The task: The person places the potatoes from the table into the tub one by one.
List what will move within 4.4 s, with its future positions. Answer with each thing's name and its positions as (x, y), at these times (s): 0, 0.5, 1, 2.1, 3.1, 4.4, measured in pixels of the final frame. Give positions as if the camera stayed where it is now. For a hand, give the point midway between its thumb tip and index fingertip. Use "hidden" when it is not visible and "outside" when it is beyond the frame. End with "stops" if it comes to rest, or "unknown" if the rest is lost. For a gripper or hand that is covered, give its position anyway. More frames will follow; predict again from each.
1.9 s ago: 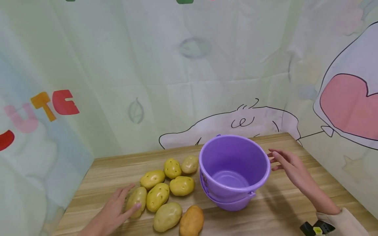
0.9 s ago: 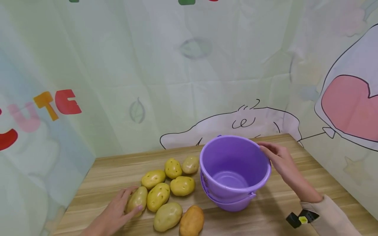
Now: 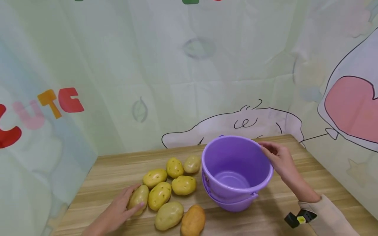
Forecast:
pale tan potato: (139, 200) (135, 197) (138, 191) (150, 179) (166, 166) (200, 153)
left hand: (137, 191) (134, 189) (137, 183) (149, 172) (164, 160) (197, 148)

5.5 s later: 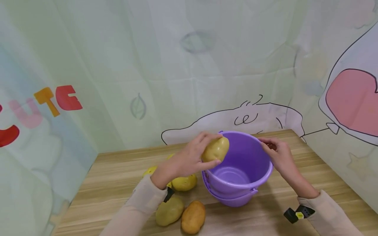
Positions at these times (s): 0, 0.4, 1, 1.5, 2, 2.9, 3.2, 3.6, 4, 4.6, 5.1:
pale tan potato: (216, 151) (218, 152) (219, 154) (225, 179) stops
left hand: (213, 148) (215, 150) (217, 153) (215, 152) (215, 152) (192, 148) (185, 149) (176, 151) (167, 152) (157, 157) (156, 161)

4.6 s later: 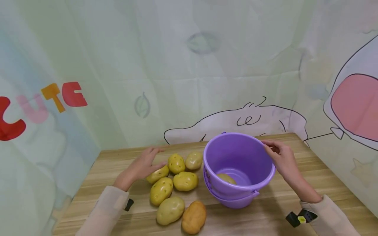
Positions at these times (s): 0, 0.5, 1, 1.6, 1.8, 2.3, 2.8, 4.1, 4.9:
yellow speckled potato: (157, 174) (157, 174) (159, 172) (160, 171) (160, 171) (160, 171) (157, 171) (161, 168) (172, 165)
left hand: (158, 156) (157, 160) (159, 164) (158, 167) (158, 167) (157, 167) (155, 167) (158, 162) (167, 159)

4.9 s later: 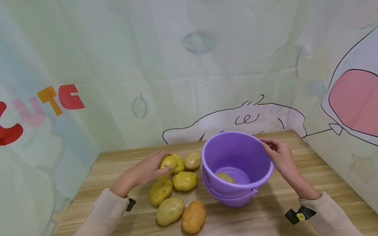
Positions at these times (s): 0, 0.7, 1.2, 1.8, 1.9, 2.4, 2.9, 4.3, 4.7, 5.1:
yellow speckled potato: (167, 165) (176, 159) (188, 155) (206, 151) (209, 151) (217, 155) (221, 158) (227, 165) (240, 182) (240, 182)
left hand: (166, 159) (175, 154) (187, 150) (204, 148) (207, 148) (215, 152) (220, 156) (225, 163) (224, 161) (217, 157)

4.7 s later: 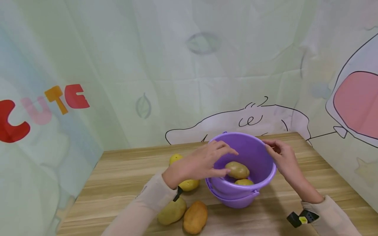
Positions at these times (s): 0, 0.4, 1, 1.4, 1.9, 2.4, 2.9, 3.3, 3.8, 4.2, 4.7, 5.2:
left hand: (225, 162) (219, 158) (205, 153) (196, 154) (186, 158) (177, 165) (170, 170) (165, 172) (164, 178) (165, 181) stops

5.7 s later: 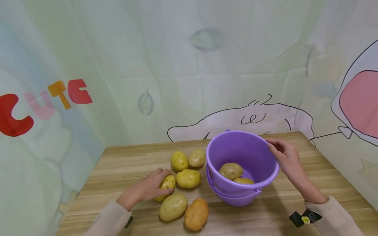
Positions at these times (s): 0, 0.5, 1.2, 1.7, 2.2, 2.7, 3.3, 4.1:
yellow speckled potato: (166, 187) (166, 186) (166, 180) (170, 175) (173, 171) (178, 168) (184, 163) (195, 155)
left hand: (167, 180) (166, 179) (166, 174) (170, 169) (173, 166) (178, 164) (183, 159) (195, 152)

